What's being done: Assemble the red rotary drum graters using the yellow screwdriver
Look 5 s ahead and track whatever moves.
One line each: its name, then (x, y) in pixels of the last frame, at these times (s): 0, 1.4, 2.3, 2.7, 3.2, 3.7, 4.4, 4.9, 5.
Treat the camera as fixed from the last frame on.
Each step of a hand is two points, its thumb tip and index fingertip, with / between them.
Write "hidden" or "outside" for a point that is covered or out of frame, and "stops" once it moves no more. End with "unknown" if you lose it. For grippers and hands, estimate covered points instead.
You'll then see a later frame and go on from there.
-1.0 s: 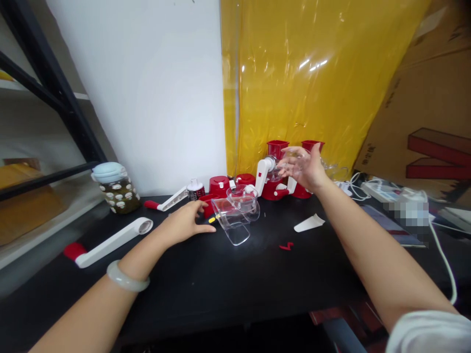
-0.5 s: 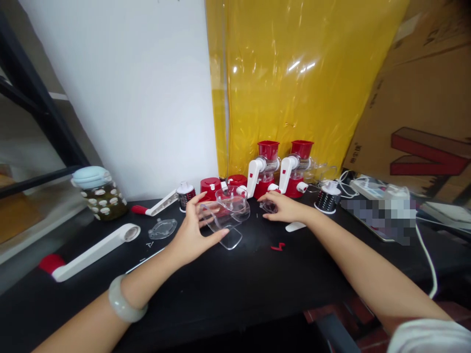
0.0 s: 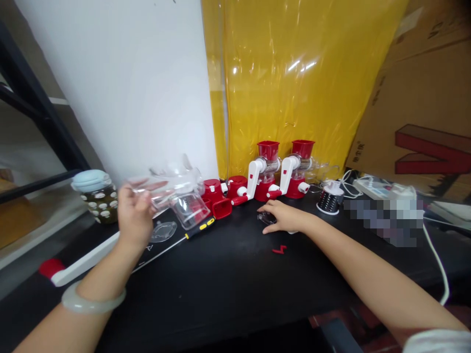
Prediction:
clear plastic grater housing: (179, 192) (211, 210) (215, 215) (221, 217) (220, 214) (221, 214) stops
clear plastic mounting plate: (266, 218) (274, 219) (274, 219) (274, 219) (274, 219) (274, 219) (269, 209) (251, 183) (238, 182)
flat white plastic wrench: hidden (294, 228) (294, 206) (291, 206) (296, 214) (297, 219) (289, 214) (280, 209) (280, 209)
left hand: (153, 190)/(149, 182) (202, 217)/(185, 204) (211, 229)/(196, 209) (219, 235)/(204, 210) (215, 227)/(199, 194) (214, 227)/(202, 197) (213, 228)/(203, 197) (209, 226)/(201, 191) (207, 225)/(200, 190)
right hand: (264, 233)/(258, 212) (299, 239)/(294, 222) (288, 207)/(290, 210) (285, 212)/(285, 208) (286, 216)/(286, 211) (280, 205)/(279, 204) (268, 222)/(259, 199) (251, 205)/(241, 170) (242, 204)/(227, 171)

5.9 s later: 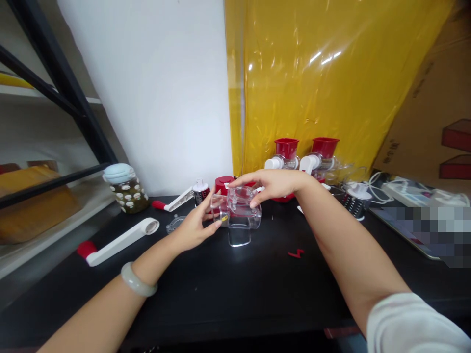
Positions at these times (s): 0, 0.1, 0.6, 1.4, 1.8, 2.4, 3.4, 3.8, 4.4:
clear plastic mounting plate: (244, 197) (244, 197) (244, 198) (241, 188) (240, 188) (242, 195) stops
left hand: (221, 221)/(216, 187) (221, 221)/(215, 187) (221, 220)/(214, 186) (222, 221)/(217, 187) (228, 228)/(221, 196) (227, 228)/(221, 195) stops
right hand: (251, 209)/(226, 188) (251, 209)/(227, 190) (249, 209)/(229, 192) (244, 201)/(226, 179) (230, 197)/(232, 184) (229, 201)/(228, 188) (242, 208)/(231, 187) (241, 210)/(230, 191) (239, 205)/(226, 193)

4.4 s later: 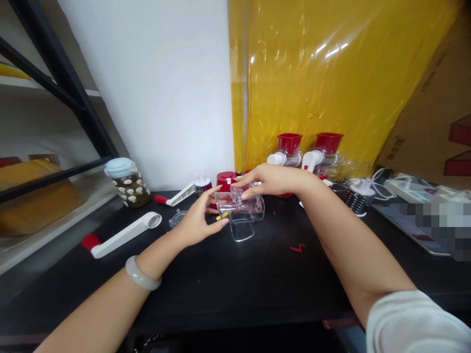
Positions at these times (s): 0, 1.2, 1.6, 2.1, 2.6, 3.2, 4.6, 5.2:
clear plastic grater housing: (241, 211) (250, 212) (250, 212) (250, 212) (250, 212) (250, 212) (251, 205) (250, 203)
clear plastic mounting plate: (247, 192) (251, 194) (256, 194) stops
small metal screw: hidden hidden hidden (168, 231) (166, 223) (227, 171) (247, 159) (248, 176)
left hand: (226, 220)/(222, 187) (171, 206)/(168, 203) (165, 233)/(165, 233) (168, 230)/(166, 233) (166, 224)/(164, 226) (233, 176)/(230, 173) (246, 196)/(248, 177) (251, 202)/(250, 185)
right hand: (241, 200)/(228, 187) (248, 210)/(236, 180) (252, 207)/(240, 179) (256, 208)/(240, 178) (252, 197)/(240, 169) (229, 177)/(219, 178) (249, 160)/(250, 161) (250, 176)/(251, 175)

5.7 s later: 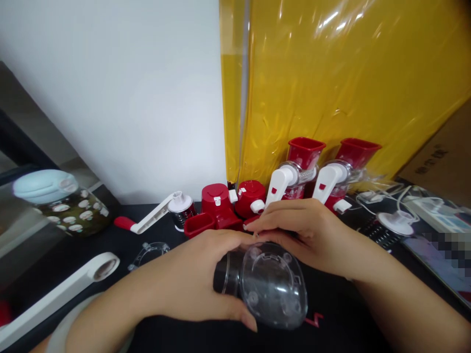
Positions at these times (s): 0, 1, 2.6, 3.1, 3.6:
clear plastic grater housing: (254, 281) (250, 281) (248, 299) stops
yellow and black screwdriver: (180, 278) (180, 278) (180, 278) (181, 280) (185, 207)
small metal screw: (255, 237) (244, 246) hidden hidden hidden
left hand: (258, 336)/(265, 251) (257, 324)/(255, 266) unknown
right hand: (262, 237)/(247, 236) (255, 252)/(247, 257) (317, 340)/(298, 242) outside/(286, 303) (295, 305)/(282, 177)

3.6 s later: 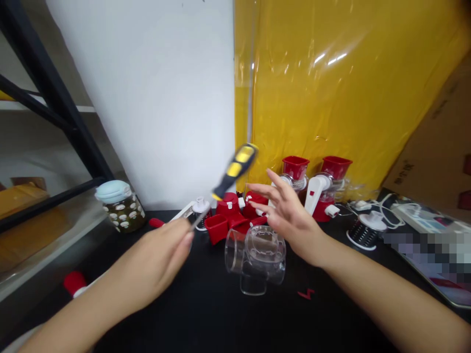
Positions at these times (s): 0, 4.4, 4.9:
clear plastic grater housing: (254, 260) (246, 265) (245, 264)
clear plastic mounting plate: (265, 246) (259, 261) (259, 260)
left hand: (204, 236)/(199, 250) (250, 279)/(251, 243) (249, 278)/(251, 243)

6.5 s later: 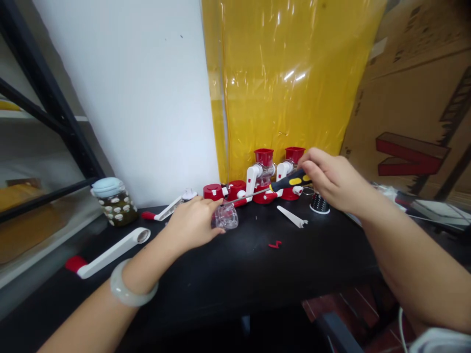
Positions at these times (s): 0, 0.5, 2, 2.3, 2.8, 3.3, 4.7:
clear plastic grater housing: (221, 217) (210, 229) (202, 246) stops
clear plastic mounting plate: (228, 216) (221, 225) (221, 239) stops
yellow and black screwdriver: (271, 187) (269, 197) (268, 214) stops
left hand: (221, 227)/(223, 202) (212, 236)/(217, 214) (212, 249)/(213, 230) (212, 249)/(219, 227) (212, 248)/(217, 230) stops
right hand: (300, 167)/(303, 170) (295, 178)/(291, 184) (286, 201)/(285, 204) (289, 207)/(289, 197) (288, 200)/(286, 200) (289, 199)/(285, 200) (286, 201)/(286, 206)

